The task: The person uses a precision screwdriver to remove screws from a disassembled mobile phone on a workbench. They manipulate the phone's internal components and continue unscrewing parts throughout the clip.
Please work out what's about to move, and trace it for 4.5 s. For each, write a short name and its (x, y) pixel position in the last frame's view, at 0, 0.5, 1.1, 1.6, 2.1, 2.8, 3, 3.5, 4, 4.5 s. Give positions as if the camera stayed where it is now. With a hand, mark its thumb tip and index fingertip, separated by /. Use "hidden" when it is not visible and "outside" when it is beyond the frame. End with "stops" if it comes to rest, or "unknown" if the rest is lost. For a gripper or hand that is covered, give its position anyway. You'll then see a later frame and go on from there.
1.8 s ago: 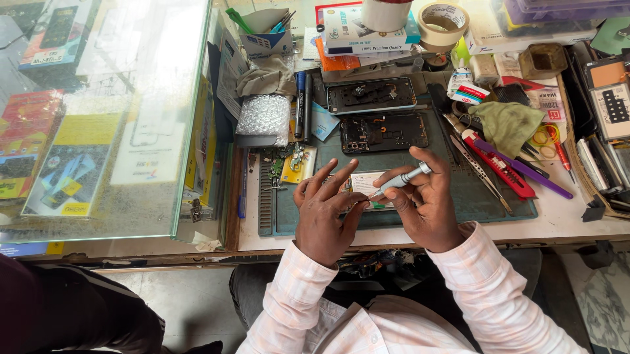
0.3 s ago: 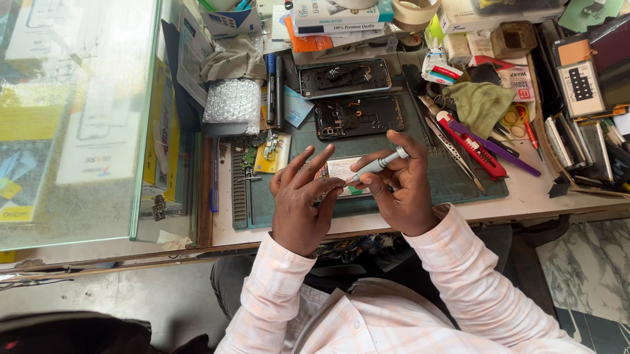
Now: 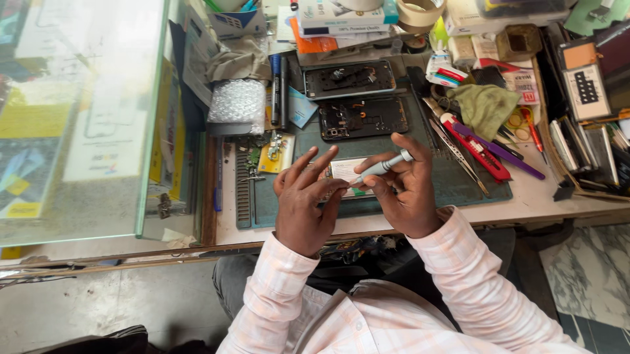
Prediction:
silver precision screwdriver: (382, 168) (379, 173) (377, 177) (379, 173) (432, 157) (419, 174) (416, 175) (404, 180) (400, 180) (407, 177)
left hand: (341, 191)/(345, 187) (342, 196)/(345, 191) (344, 195)/(343, 191) (344, 195)/(346, 189) (356, 208)/(352, 182) (352, 202)/(351, 183) (352, 202)/(350, 183) (351, 202)/(350, 183) (354, 203)/(352, 178) (355, 206)/(359, 195)
right hand: (370, 182)/(394, 135) (367, 187)/(387, 144) (366, 190)/(388, 147) (368, 187)/(390, 144) (417, 166)/(448, 124) (404, 183)/(424, 143) (404, 184)/(423, 147) (401, 191)/(397, 158) (402, 192)/(396, 158) (401, 190)/(401, 152)

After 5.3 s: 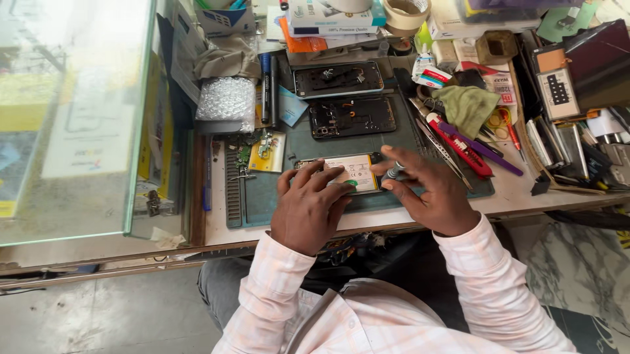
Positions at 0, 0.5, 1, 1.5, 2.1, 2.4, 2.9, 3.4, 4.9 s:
silver precision screwdriver: (394, 172) (397, 170) (445, 143) (418, 95) (405, 100) (403, 114) (373, 151) (368, 157) (395, 150)
left hand: (347, 200)/(348, 188) (346, 201)/(347, 189) (344, 195)/(338, 163) (341, 192)/(338, 173) (343, 196)/(338, 174) (339, 192)/(333, 170) (337, 193)/(334, 178) (333, 195)/(334, 186) (346, 201)/(342, 183)
right hand: (386, 187)/(384, 148) (390, 186)/(395, 143) (429, 150)/(470, 108) (401, 100)/(430, 54) (389, 109)/(407, 72) (388, 120)/(416, 77) (362, 159)/(381, 112) (359, 170)/(376, 120) (383, 158)/(393, 120)

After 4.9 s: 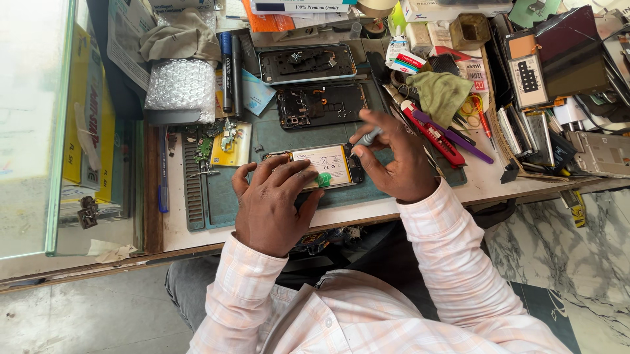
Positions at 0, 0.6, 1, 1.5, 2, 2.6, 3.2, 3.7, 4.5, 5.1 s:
silver precision screwdriver: (367, 140) (361, 140) (360, 132) (364, 130) (365, 134) (363, 135) (381, 78) (377, 81) (348, 157) (346, 161)
left hand: (318, 195)/(313, 176) (317, 194)/(312, 175) (318, 194)/(312, 175) (317, 193)/(310, 174) (320, 191)/(313, 173) (320, 192)/(314, 175) (320, 192)/(315, 173) (320, 192)/(313, 173) (311, 184)/(306, 171) (305, 184)/(305, 178)
right hand: (356, 148)/(364, 108) (350, 149)/(352, 114) (355, 146)/(354, 106) (356, 148)/(367, 96) (357, 151)/(366, 100) (356, 151)/(361, 101) (365, 92)/(383, 49) (362, 93)/(381, 50) (336, 171)/(366, 131) (335, 176)/(358, 133)

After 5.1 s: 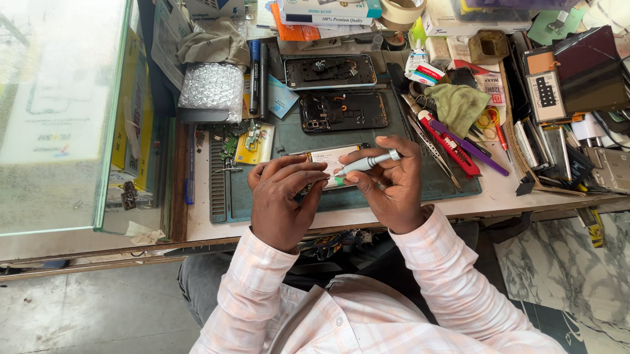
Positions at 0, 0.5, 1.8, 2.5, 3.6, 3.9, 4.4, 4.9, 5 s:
silver precision screwdriver: (365, 163) (365, 165) (367, 164) (372, 163) (395, 133) (388, 132) (393, 129) (392, 129) (386, 128)
left hand: (323, 184)/(325, 178) (324, 183)/(323, 178) (322, 182)/(328, 174) (333, 190)/(330, 160) (344, 200)/(344, 180) stops
right hand: (353, 177)/(378, 137) (354, 177)/(378, 139) (356, 176)/(382, 139) (359, 175)/(386, 140) (381, 142)/(396, 104) (384, 143)/(385, 103) (378, 137)/(395, 98) (378, 140)/(393, 98) (378, 137)/(386, 94)

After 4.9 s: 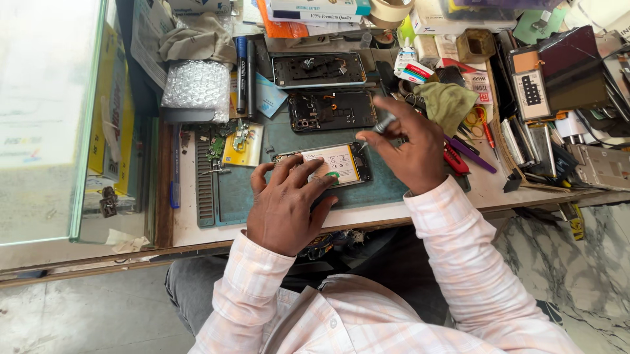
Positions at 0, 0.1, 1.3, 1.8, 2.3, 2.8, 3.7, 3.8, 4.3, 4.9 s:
silver precision screwdriver: (380, 127) (375, 125) (380, 126) (377, 127) (403, 121) (398, 157) (401, 153) (381, 129) (331, 95) (331, 90)
opened phone with white battery: (324, 167) (324, 166) (325, 166) (325, 166) (326, 166) (327, 165) (339, 165) stops
left hand: (333, 201)/(331, 180) (331, 201)/(329, 180) (333, 199)/(333, 176) (332, 198)/(333, 176) (331, 199)/(333, 177) (322, 193)/(329, 157) (284, 199)/(287, 178) stops
right hand: (366, 138)/(380, 95) (367, 135)/(374, 92) (361, 139)/(376, 96) (364, 140)/(374, 101) (387, 126)/(409, 84) (386, 164)/(386, 139) (384, 162)/(387, 140) (368, 139)/(375, 116) (319, 110)/(321, 90) (315, 114)/(326, 97)

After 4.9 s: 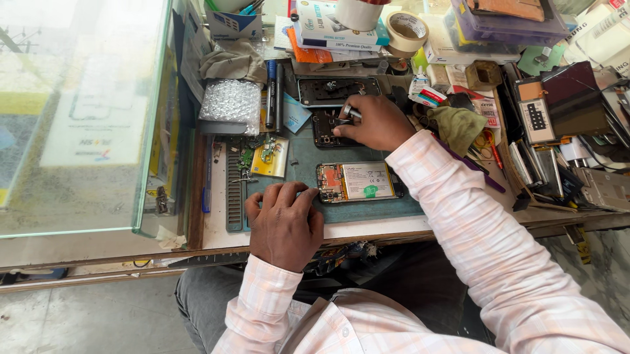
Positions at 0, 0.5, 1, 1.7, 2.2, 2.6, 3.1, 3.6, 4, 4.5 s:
silver precision screwdriver: (352, 113) (363, 136) (370, 172) (358, 181) (347, 191) (342, 192) (348, 182) (363, 188) (367, 187) (431, 105)
small black motherboard cover plate: (330, 128) (344, 149) (330, 182) (330, 184) (329, 185) (329, 185) (329, 185) (332, 187) (337, 183) (341, 180)
left hand: (312, 211)/(313, 191) (313, 208)/(312, 193) (312, 207)/(310, 194) (312, 208)/(315, 183) (319, 206)/(316, 188) (324, 205)/(316, 189) (323, 204)/(320, 183) (344, 211)/(323, 185) (359, 220)/(333, 183) (372, 222)/(336, 183)
right hand: (337, 134)/(347, 119) (355, 152)/(355, 122) (341, 187)/(341, 176) (336, 191)/(335, 180) (337, 195)/(332, 180) (338, 197)/(326, 174) (329, 200)/(325, 171) (348, 198)/(348, 182) (353, 199)/(350, 179) (420, 114)/(414, 123)

